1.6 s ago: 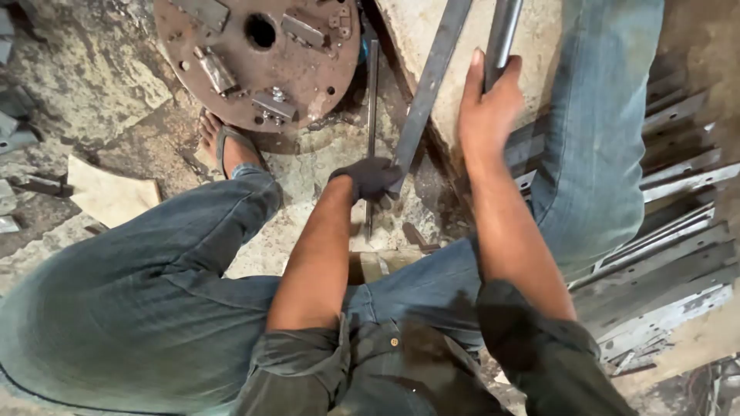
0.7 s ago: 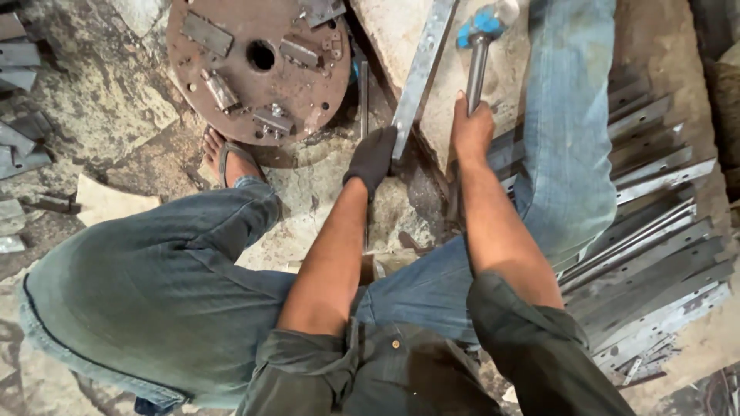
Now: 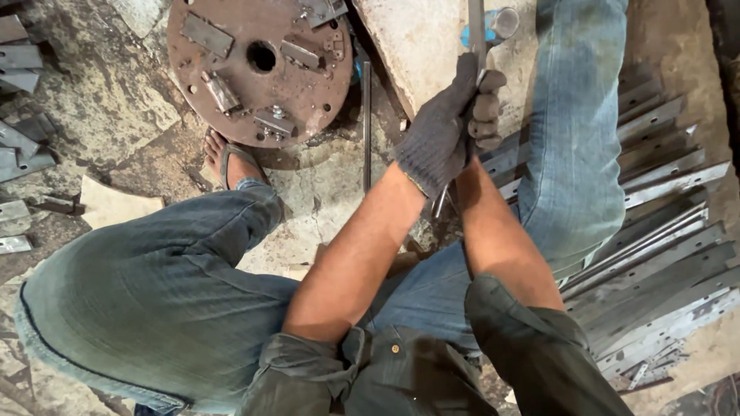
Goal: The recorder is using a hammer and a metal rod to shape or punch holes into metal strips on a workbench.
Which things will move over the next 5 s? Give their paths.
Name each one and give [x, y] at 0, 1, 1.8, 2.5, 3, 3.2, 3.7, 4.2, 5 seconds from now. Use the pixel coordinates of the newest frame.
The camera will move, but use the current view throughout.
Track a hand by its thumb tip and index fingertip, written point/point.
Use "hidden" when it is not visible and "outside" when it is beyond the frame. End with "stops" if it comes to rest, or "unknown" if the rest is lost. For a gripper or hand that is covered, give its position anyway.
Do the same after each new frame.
blue-headed hammer with steel handle: [490, 46] [507, 62] [474, 125] [477, 117] [490, 109] [487, 110] [492, 124] [523, 81] [477, 97]
flat metal strip with holes: [476, 35] [485, 35] [537, 96] [439, 85] [461, 85] [466, 80] [436, 82] [433, 97] [436, 109]
left hand: [467, 56]/[499, 86] [474, 56]/[501, 89] [484, 72]/[483, 86] [421, 119]/[438, 154] [451, 93]/[495, 107] [463, 97]/[483, 109] [413, 137]/[418, 146] [411, 161]/[410, 174] [408, 179]/[406, 189]
right hand: [461, 102]/[465, 108] [477, 90]/[475, 92] [528, 90]/[551, 57] [489, 97]/[513, 93] [471, 159]/[467, 155] [457, 125]/[460, 117] [489, 112]/[478, 125] [495, 85]/[514, 85] [464, 106]/[476, 109]

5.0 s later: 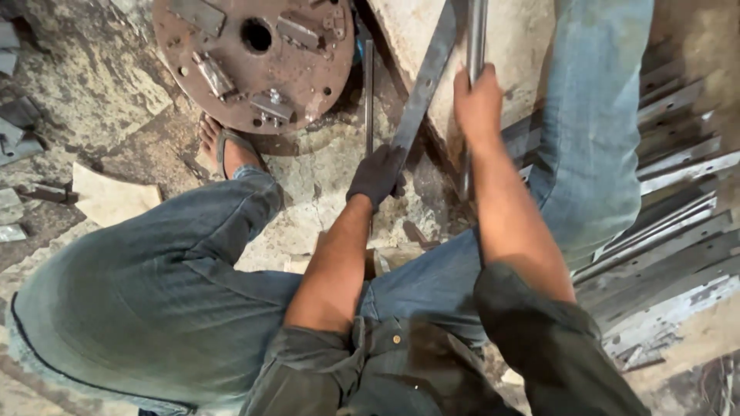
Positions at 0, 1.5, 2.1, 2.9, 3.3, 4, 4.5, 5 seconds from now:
blue-headed hammer with steel handle: [475, 58] [500, 74] [497, 100] [490, 35] [506, 56] [517, 79] stops
flat metal strip with holes: [431, 72] [491, 61] [456, 54] [446, 51] [443, 54] [459, 61] [460, 97] [445, 97]
thin square metal rod: [369, 129] [369, 129] [369, 129] [369, 129] [369, 129] [369, 129] [370, 146] [399, 134]
left hand: [402, 149]/[401, 160] [480, 86]/[520, 112] [444, 104]/[435, 120] [414, 141]/[407, 154] [409, 149]/[404, 161] [431, 165]/[427, 176] [382, 163]/[360, 156] [402, 143]/[393, 138]
right hand: [462, 68]/[474, 72] [497, 86]/[461, 74] [490, 92]/[477, 114] [472, 54]/[484, 64] [487, 67]/[508, 79] [456, 74]/[450, 79] [457, 116]/[466, 103] [441, 120]/[450, 91]

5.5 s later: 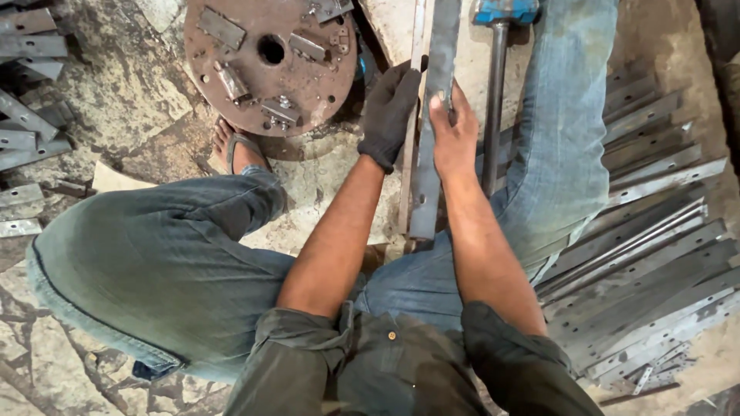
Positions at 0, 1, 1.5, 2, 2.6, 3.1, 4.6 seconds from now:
flat metal strip with holes: [438, 90] [439, 79] [451, 68] stops
thin square metal rod: [413, 110] [416, 106] [426, 100] [427, 109] stops
left hand: [414, 77]/[421, 65] [421, 72]/[425, 60] [432, 69]/[434, 53] stops
right hand: [433, 100]/[442, 77] [434, 94]/[449, 72] [445, 85]/[458, 58] [448, 88]/[463, 59] [447, 88]/[462, 58] [449, 87]/[462, 59] [449, 85]/[474, 56]

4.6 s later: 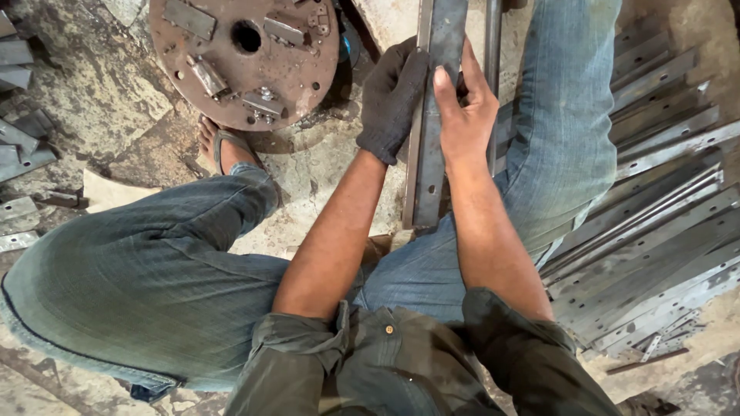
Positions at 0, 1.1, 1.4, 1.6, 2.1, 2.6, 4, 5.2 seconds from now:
flat metal strip with holes: [444, 58] [448, 59] [449, 57] [464, 75] [457, 62] [444, 59] [435, 57] [426, 60]
thin square metal rod: [417, 98] [423, 99] [424, 98] [420, 98] [410, 96] [417, 97] [407, 98] [403, 102]
left hand: [421, 59]/[424, 40] [422, 61]/[427, 45] [422, 61]/[426, 46] [419, 56]/[427, 68] [408, 48]/[420, 46] [417, 55]/[423, 48] [409, 62]/[412, 53] [403, 65]/[407, 59]
right hand: [437, 74]/[465, 38] [443, 72]/[471, 37] [444, 73]/[472, 37] [476, 73]/[470, 46] [471, 66]/[453, 73] [441, 71]/[460, 39] [432, 66]/[449, 35] [425, 71]/[436, 44]

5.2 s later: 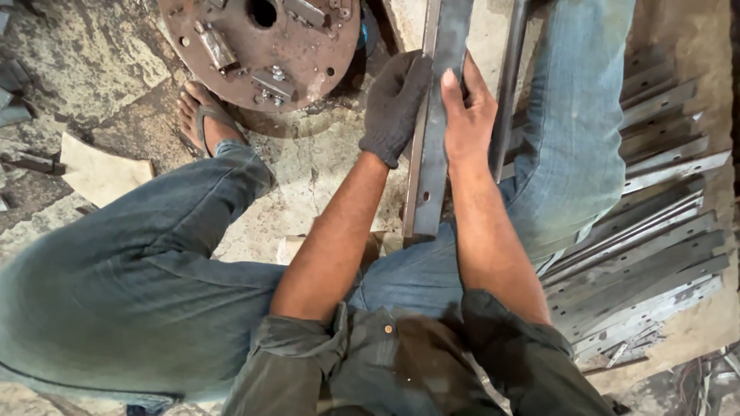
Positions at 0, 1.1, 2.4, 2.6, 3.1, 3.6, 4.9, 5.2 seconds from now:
blue-headed hammer with steel handle: [510, 67] [510, 67] [510, 67] [510, 67] [510, 67] [512, 56] [329, 97] [340, 85]
flat metal strip with holes: [447, 64] [449, 62] [360, 98] [334, 82] [317, 61] [305, 62] [296, 83] [301, 77]
thin square metal rod: [421, 106] [425, 105] [321, 120] stops
left hand: [424, 65]/[426, 59] [426, 66]/[429, 63] [329, 91]/[325, 119] [324, 111]/[307, 127] [297, 109]/[289, 98] [289, 108]/[281, 98] [281, 95]/[273, 89] [285, 101]/[280, 96]
right hand: [446, 76]/[459, 47] [446, 75]/[464, 43] [367, 80]/[366, 77] [342, 70]/[344, 75] [450, 55]/[459, 42] [503, 70]/[542, 50] [339, 130]/[361, 135] [353, 103]/[374, 124]

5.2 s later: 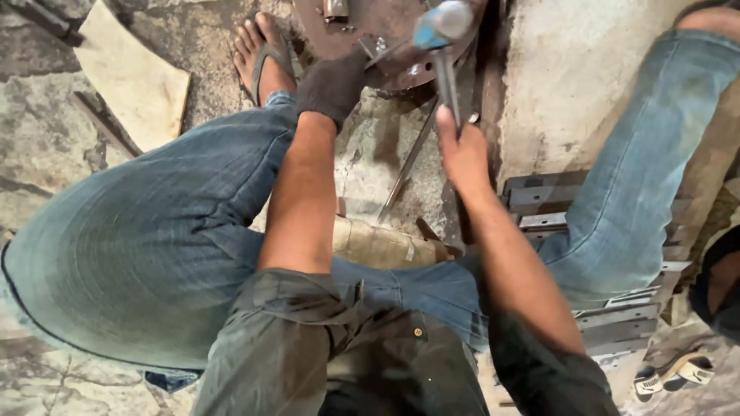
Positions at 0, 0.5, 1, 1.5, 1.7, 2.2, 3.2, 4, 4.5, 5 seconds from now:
blue-headed hammer with steel handle: [449, 92] [472, 74] [491, 88] [479, 95] [438, 90] [450, 90] [498, 91] [452, 88] [513, 102] [519, 143]
flat metal strip with holes: [391, 49] [401, 35] [399, 29] [407, 32] [398, 47] [404, 46] [407, 33] [393, 35] [411, 20] [400, 29]
left hand: [362, 67]/[355, 58] [356, 67]/[349, 64] [373, 54]/[363, 47] [383, 48]/[377, 46] [387, 48]/[376, 51] [382, 60]/[365, 61] [359, 65]/[352, 67] [357, 65]/[351, 69] [366, 63]/[357, 63] [382, 82]/[356, 65]
right hand: [448, 115]/[449, 139] [468, 105]/[462, 129] [466, 118]/[457, 140] [459, 128]/[451, 148] [434, 118]/[440, 137] [448, 113]/[450, 136] [476, 114]/[462, 138] [450, 115]/[449, 132] [497, 106]/[482, 135] [525, 112]/[504, 135]

